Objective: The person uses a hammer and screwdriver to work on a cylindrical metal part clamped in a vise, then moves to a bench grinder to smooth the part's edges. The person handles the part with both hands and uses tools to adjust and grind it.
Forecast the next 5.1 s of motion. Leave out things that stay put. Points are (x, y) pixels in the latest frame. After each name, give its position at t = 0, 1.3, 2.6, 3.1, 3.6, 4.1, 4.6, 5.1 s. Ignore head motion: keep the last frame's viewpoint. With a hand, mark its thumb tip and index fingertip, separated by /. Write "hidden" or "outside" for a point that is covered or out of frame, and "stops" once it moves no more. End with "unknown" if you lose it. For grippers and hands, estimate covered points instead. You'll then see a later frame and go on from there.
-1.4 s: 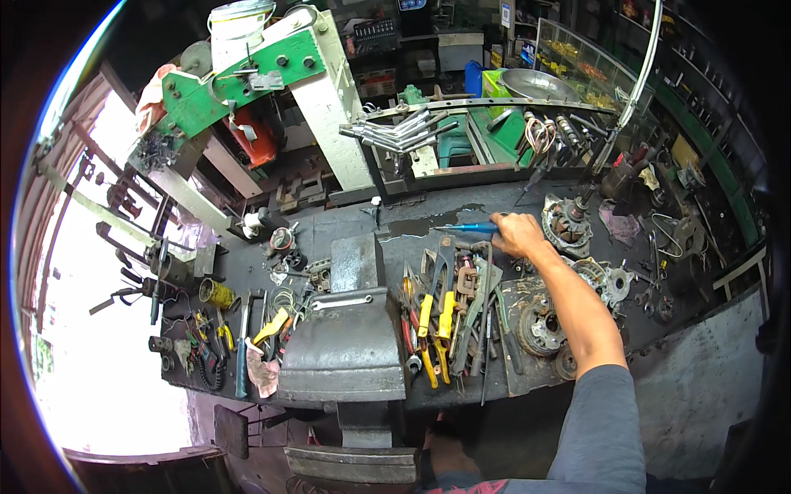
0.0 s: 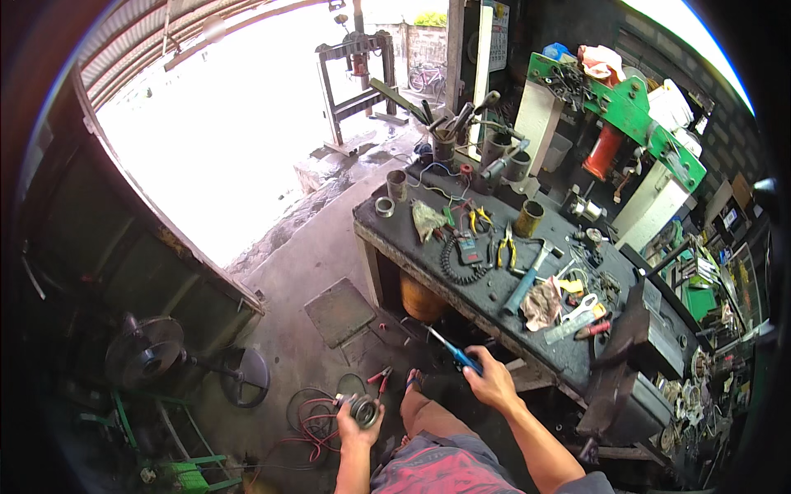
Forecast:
blue-handled screwdriver: (460, 354) (464, 253) (459, 232) (484, 248) (422, 234) (421, 242) (437, 227) (444, 240)
cylindrical metal starter solenoid: (352, 406) (344, 275) (388, 235) (394, 234) (409, 222) (409, 222) (415, 233) (420, 235)
round metal end cap: (365, 412) (347, 285) (388, 247) (396, 245) (411, 231) (412, 233) (421, 242) (427, 243)
rusty long-nose pliers: (435, 230) (435, 230) (463, 201) (471, 196) stops
dirty gray-green rag: (425, 220) (425, 220) (474, 235) (472, 225) stops
left hand: (346, 400)/(355, 395) (341, 269)/(352, 275) (386, 231)/(395, 236) (394, 228)/(402, 231) (411, 213)/(416, 216) (409, 215)/(418, 219) (417, 223)/(426, 227) (423, 227)/(431, 230)
right hand: (468, 366)/(473, 349) (462, 259)/(469, 251) (453, 242)/(463, 236) (479, 254)/(490, 255) (420, 239)/(429, 241) (432, 246)/(422, 249) (457, 230)/(475, 229) (468, 241)/(476, 243)

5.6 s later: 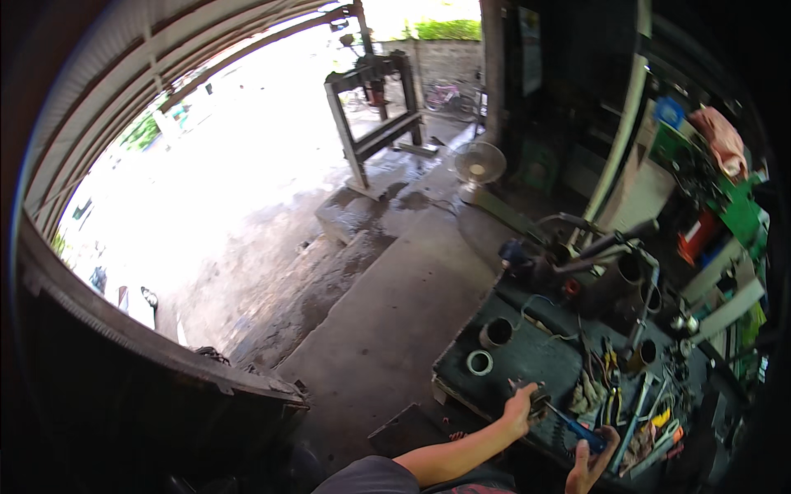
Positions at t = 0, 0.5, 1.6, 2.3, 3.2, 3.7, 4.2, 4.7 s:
blue-handled screwdriver: (576, 429) (566, 422) (570, 420) (568, 421) (565, 424) (563, 426) (559, 440) (554, 440)
cylindrical metal starter solenoid: (525, 396) (519, 393) stops
round metal end cap: (538, 404) (532, 395) (535, 396) (528, 394) (519, 402) stops
left hand: (534, 384)/(539, 389) (530, 381)/(535, 387) (533, 384)/(536, 391) (525, 381)/(530, 387) (509, 381)/(519, 380) stops
right hand: (593, 439)/(602, 428) (585, 431)/(606, 416) (589, 428)/(608, 414) (591, 423)/(605, 410) (566, 440)/(591, 422) (571, 439)/(593, 422) (568, 451)/(576, 449) (566, 449)/(572, 450)

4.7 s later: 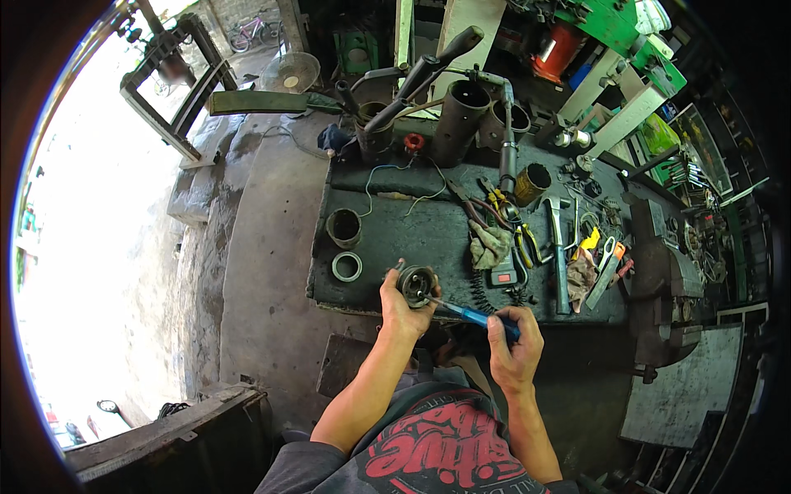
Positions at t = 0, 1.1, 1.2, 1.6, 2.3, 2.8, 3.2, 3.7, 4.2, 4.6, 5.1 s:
cylindrical metal starter solenoid: (405, 279) (396, 273) (398, 276) (397, 275) (396, 271) (396, 274) (395, 270) (407, 273) (403, 273) (397, 273) (391, 272)
left hand: (392, 270)/(408, 263) (387, 264)/(411, 263) (387, 264)/(411, 264) (386, 265)/(411, 264) (385, 261)/(409, 263) (385, 264)/(409, 265) (384, 260)/(409, 261) (399, 262)/(417, 261) (394, 263)/(418, 264) (387, 263)/(413, 263) (379, 259)/(411, 259)
right hand: (491, 320)/(499, 318) (484, 328)/(502, 300) (483, 328)/(501, 298) (483, 327)/(502, 292) (484, 325)/(499, 296) (490, 320)/(501, 295) (487, 324)/(497, 303) (493, 325)/(506, 305) (491, 330)/(500, 311) (486, 328)/(494, 308) (482, 325)/(494, 305)

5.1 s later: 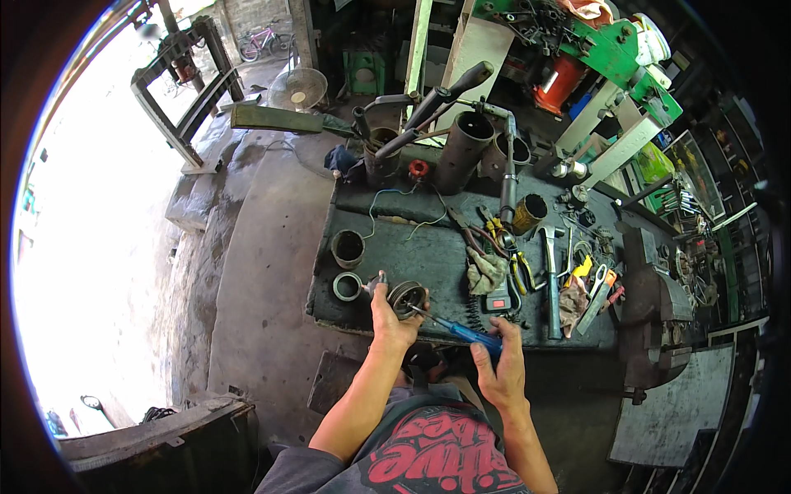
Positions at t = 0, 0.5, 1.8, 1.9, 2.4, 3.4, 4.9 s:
blue-handled screwdriver: (461, 330) (484, 311) (436, 281) (436, 281) (436, 281) hidden hidden
cylindrical metal starter solenoid: (389, 294) (402, 303) (358, 471) (349, 477) outside (172, 369) (205, 100)
round metal end cap: (408, 299) (420, 309) (399, 284) (399, 284) (399, 284) hidden hidden
left hand: (379, 281)/(410, 282) (392, 291)/(424, 292) (373, 475)/(370, 464) (367, 479)/(357, 470) outside (174, 360)/(184, 377) (207, 99)/(204, 102)
right hand: (477, 347)/(489, 328) (477, 314)/(478, 299) (430, 244)/(433, 223) (426, 275)/(426, 256) (395, 418)/(396, 408) (273, 275)/(279, 276) (258, 143)/(260, 148)

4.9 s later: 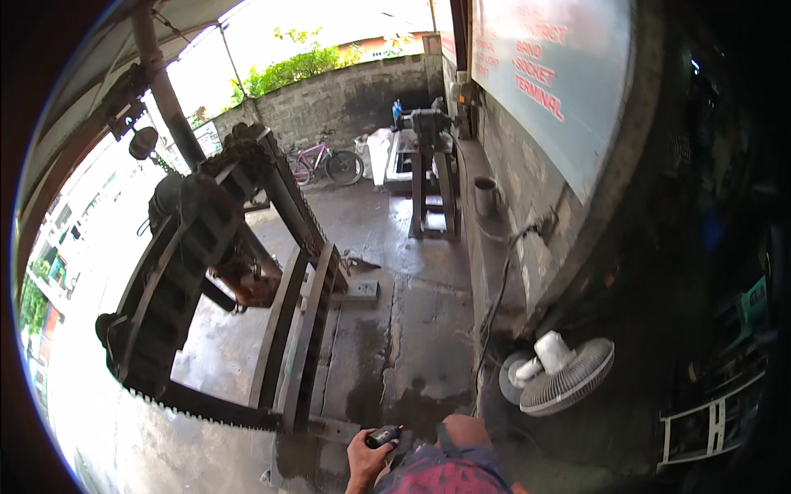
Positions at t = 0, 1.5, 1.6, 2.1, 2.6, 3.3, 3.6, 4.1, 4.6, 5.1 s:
cylindrical metal starter solenoid: (383, 437) (382, 151) (384, 147) (394, 143) stops
left hand: (395, 442)/(377, 434) (385, 150)/(382, 152) (386, 146)/(383, 149) (394, 141)/(392, 145) (400, 138)/(400, 143) (403, 135)/(404, 141) (404, 135)/(404, 141) (399, 135)/(400, 142) (403, 135)/(405, 140) (398, 139)/(399, 143)
right hand: (507, 471)/(509, 473) (424, 154)/(428, 148) (425, 153)/(428, 146) (425, 154)/(430, 147) (400, 145)/(406, 139) stops

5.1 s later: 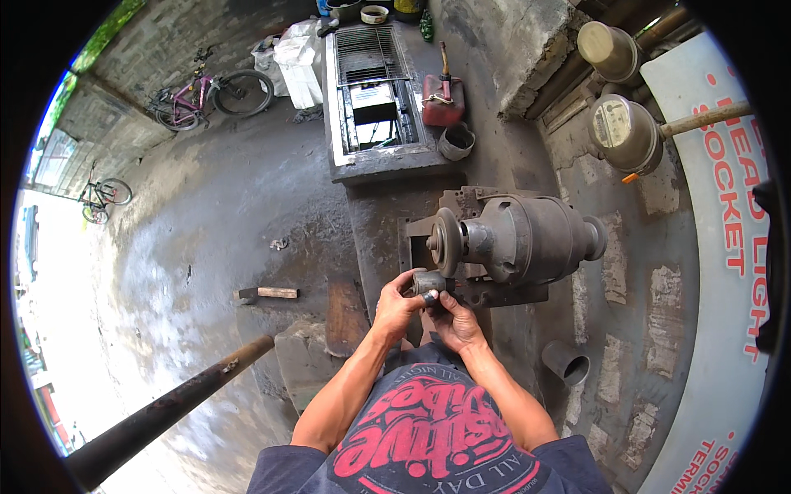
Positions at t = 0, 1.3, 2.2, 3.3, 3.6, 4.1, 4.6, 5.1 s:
cylindrical metal starter solenoid: (430, 284) (454, 288) (439, 282) (435, 287) (437, 282) stops
left hand: (433, 295)/(426, 272) (460, 292)/(450, 270) (441, 285)/(437, 272) (435, 299)/(426, 273) (440, 284)/(430, 269) (450, 286)/(442, 269) (437, 292)/(428, 267) (445, 290)/(438, 267)
right hand: (444, 294)/(439, 284) (468, 295)/(461, 285) (449, 289)/(445, 278) (447, 293)/(443, 281) (451, 288)/(448, 277) (460, 288)/(457, 277) (448, 292)/(443, 279) (454, 289)/(451, 280)

